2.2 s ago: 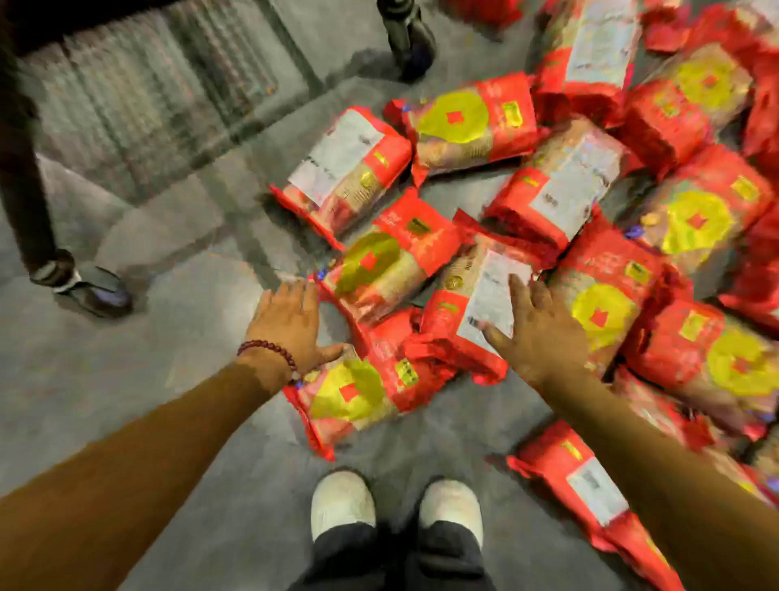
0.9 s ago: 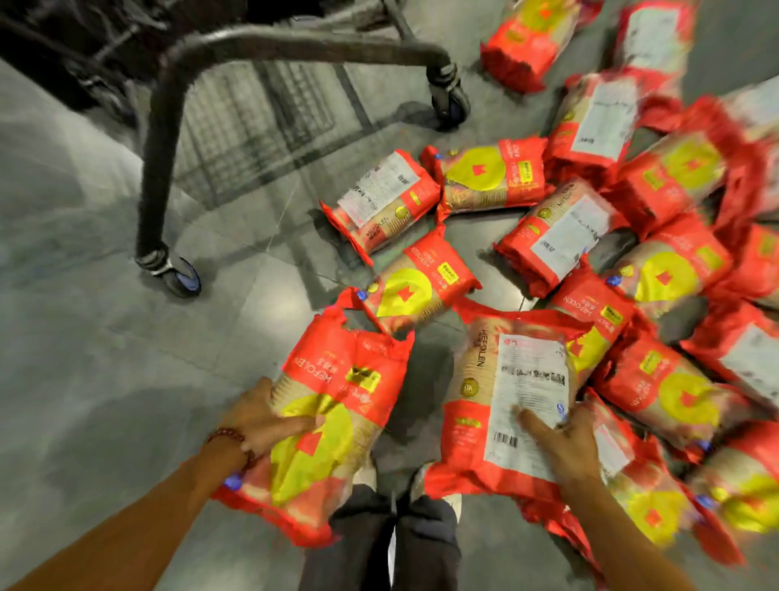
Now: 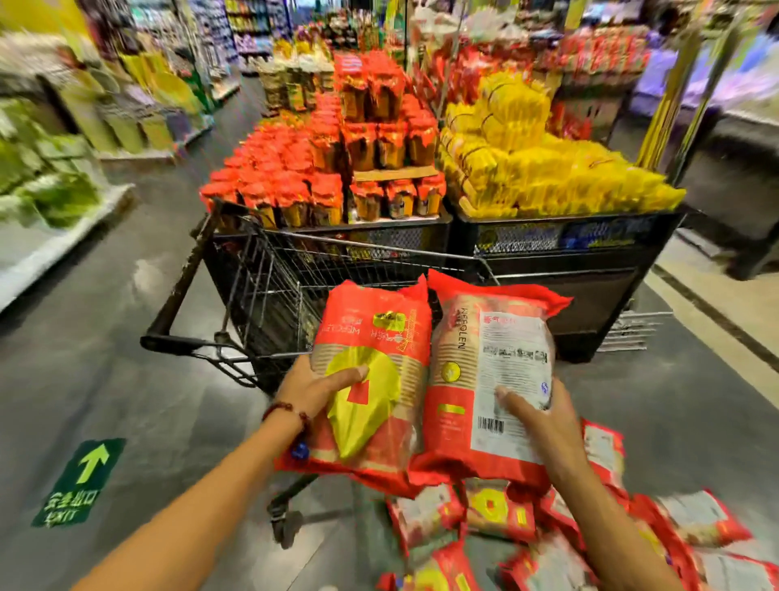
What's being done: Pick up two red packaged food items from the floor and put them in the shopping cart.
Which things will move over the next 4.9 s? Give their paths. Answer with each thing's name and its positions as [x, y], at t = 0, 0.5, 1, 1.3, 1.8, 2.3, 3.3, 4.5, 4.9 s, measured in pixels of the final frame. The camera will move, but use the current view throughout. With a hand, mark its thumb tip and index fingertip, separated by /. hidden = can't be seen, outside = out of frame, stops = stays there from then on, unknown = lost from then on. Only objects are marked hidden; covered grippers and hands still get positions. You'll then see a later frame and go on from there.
red package with yellow emblem: [365, 384] [294, 256] [317, 264] [342, 295] [362, 342] [359, 363] stops
red package with white label: [489, 380] [377, 251] [377, 257] [391, 294] [407, 342] [404, 357] [406, 348] stops
red package with yellow emblem: [436, 575] [436, 575] [436, 575] [436, 575] [436, 575] [436, 575] [436, 575] [439, 582] [454, 582]
left hand: [367, 375]/[344, 372] [304, 261]/[294, 276] [327, 277]/[313, 297] [347, 314]/[333, 332] [366, 357]/[348, 377] [359, 385]/[341, 392] [437, 253]/[442, 207] [425, 511]/[411, 499] [416, 523]/[413, 511]
right hand: [496, 396]/[508, 378] [396, 273]/[405, 269] [396, 282]/[403, 276] [402, 318]/[407, 313] [417, 360]/[426, 356] [410, 378]/[421, 369] [489, 271]/[511, 235] [430, 582]/outside [447, 583]/outside

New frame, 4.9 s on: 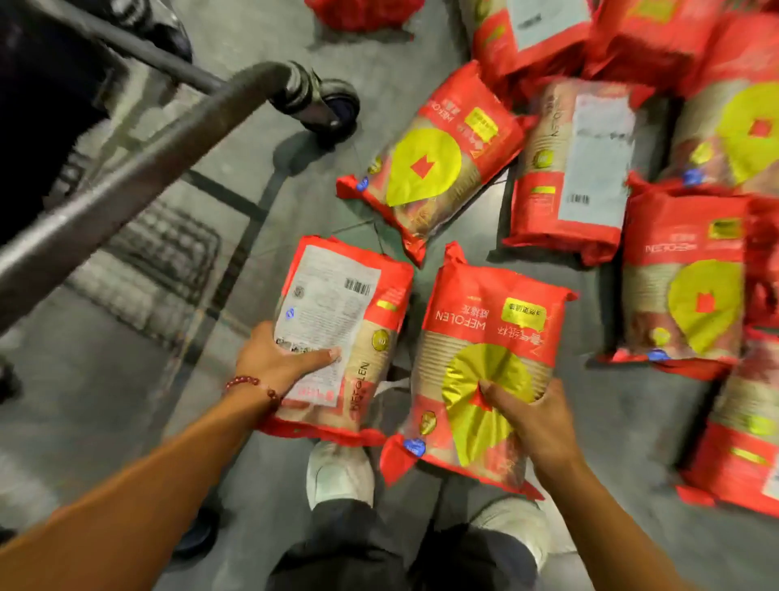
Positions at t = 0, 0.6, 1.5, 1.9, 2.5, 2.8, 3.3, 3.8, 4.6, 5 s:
red package with white label: outside outside outside outside outside outside outside outside outside [771, 424]

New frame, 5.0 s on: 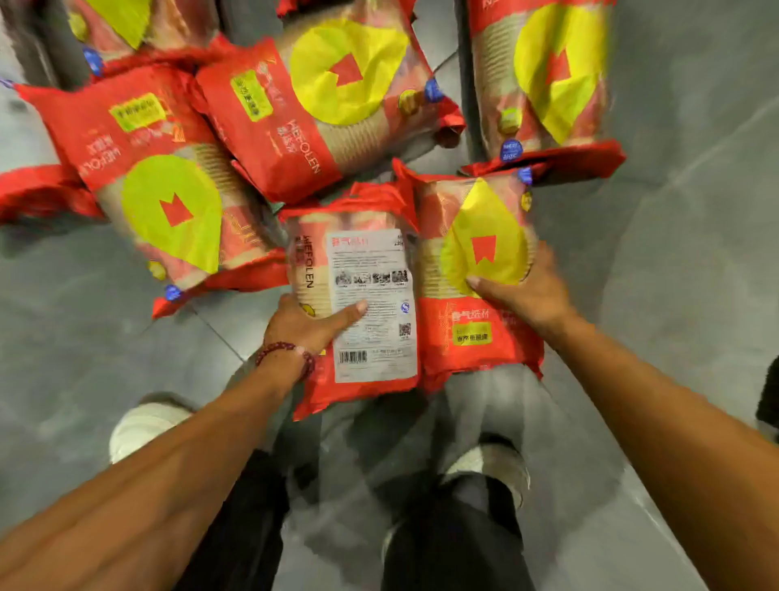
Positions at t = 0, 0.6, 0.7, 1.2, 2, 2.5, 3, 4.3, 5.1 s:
red package with white label: [355, 302] [290, 327] [176, 351] hidden hidden hidden hidden hidden hidden
red package with yellow emblem: [477, 274] [538, 311] [560, 323] hidden hidden hidden hidden hidden hidden
left hand: [369, 307]/[335, 302] [298, 340]/[265, 294] [194, 378]/[162, 314] unknown
right hand: [462, 279]/[511, 254] [552, 298]/[606, 272] [604, 308]/[654, 254] unknown

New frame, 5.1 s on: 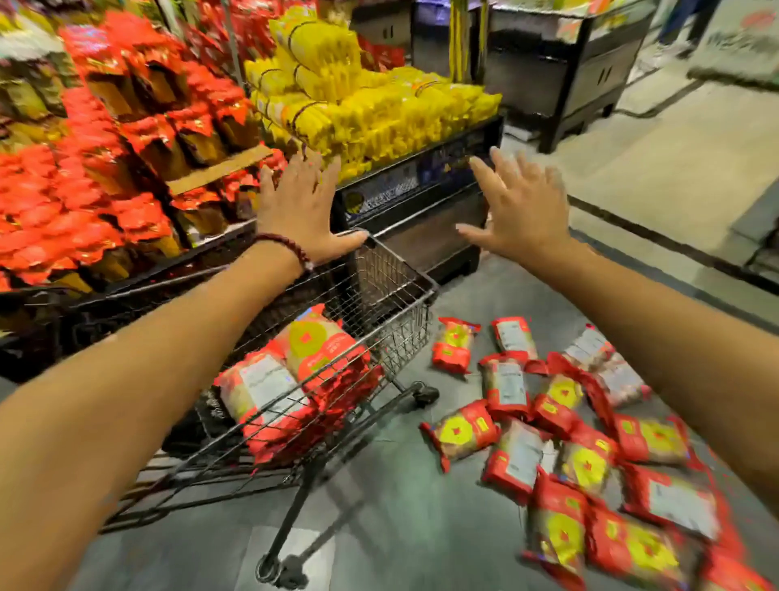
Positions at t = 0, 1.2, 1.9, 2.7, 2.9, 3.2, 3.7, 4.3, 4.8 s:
red package with yellow emblem: [633, 546] [633, 546] [633, 546] [654, 567] [670, 559] [697, 526] [702, 469] [378, 423] [207, 356]
red package with yellow emblem: [733, 573] [733, 573] [733, 573] outside outside outside outside [500, 379] [301, 301]
left hand: [366, 232]/[332, 153] outside [636, 542]/[620, 507] [661, 563]/[630, 542] [680, 555]/[641, 531] [705, 524]/[657, 500] [706, 469]/[637, 444] [356, 419]/[337, 404] [195, 346]/[187, 359]
right hand: [457, 224]/[478, 154] outside outside outside outside outside outside [481, 372]/[502, 352] [303, 302]/[327, 288]

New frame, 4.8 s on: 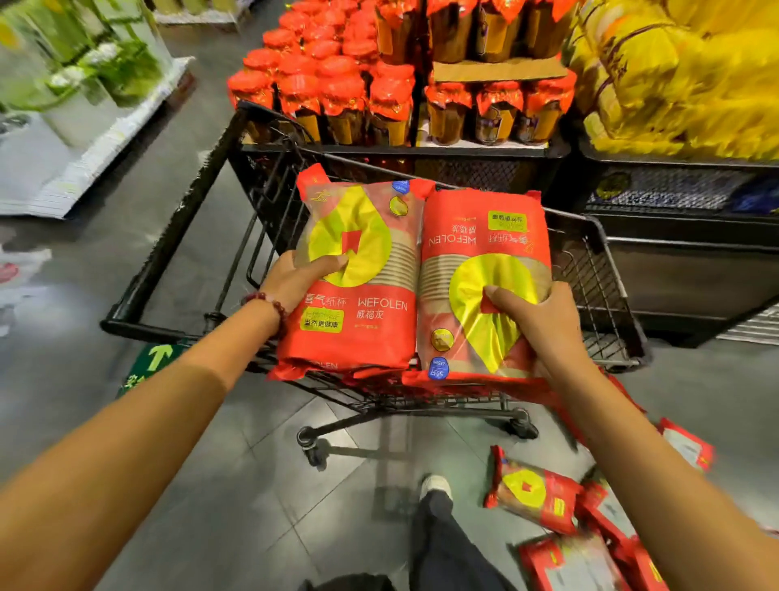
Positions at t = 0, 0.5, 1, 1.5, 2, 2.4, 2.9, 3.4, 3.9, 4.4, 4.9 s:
red package with yellow emblem: [357, 278] [355, 263] [383, 308] [379, 305] [379, 322] stops
red package with yellow emblem: [483, 286] [454, 267] [463, 307] [461, 307] [468, 303] stops
left hand: [351, 262]/[341, 261] [359, 249]/[344, 261] [384, 297]/[359, 306] [387, 280]/[361, 253] [436, 109]/[430, 29] [559, 142]/[581, 45] outside outside outside outside outside
right hand: [484, 287]/[520, 284] [457, 262]/[486, 264] [463, 307]/[493, 305] [465, 291]/[491, 267] [497, 132]/[528, 79] [613, 160]/[675, 96] outside outside outside outside outside

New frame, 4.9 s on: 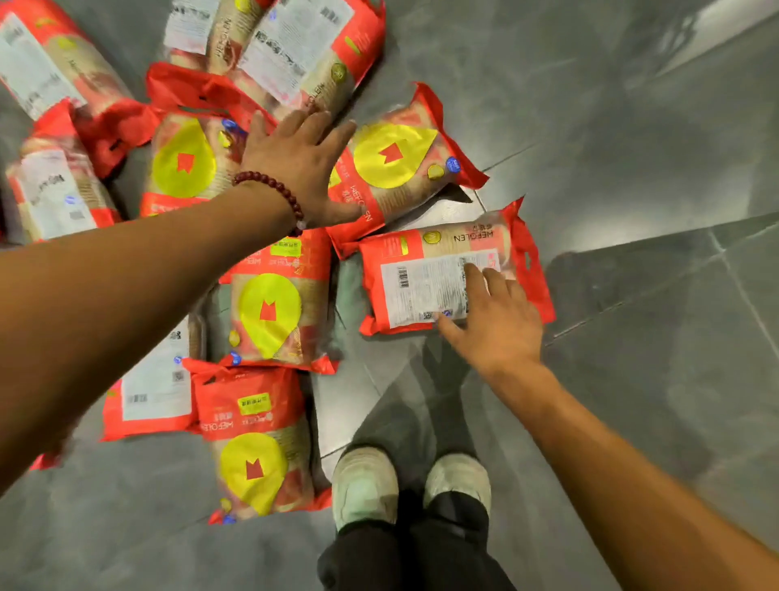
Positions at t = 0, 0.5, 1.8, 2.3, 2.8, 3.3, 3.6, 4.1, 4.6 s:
red package with white label: [444, 273] [451, 258] hidden hidden hidden hidden hidden hidden hidden
left hand: [361, 212]/[347, 123] [406, 158]/[354, 141] unknown
right hand: [437, 309]/[474, 269] [454, 251]/[477, 262] unknown

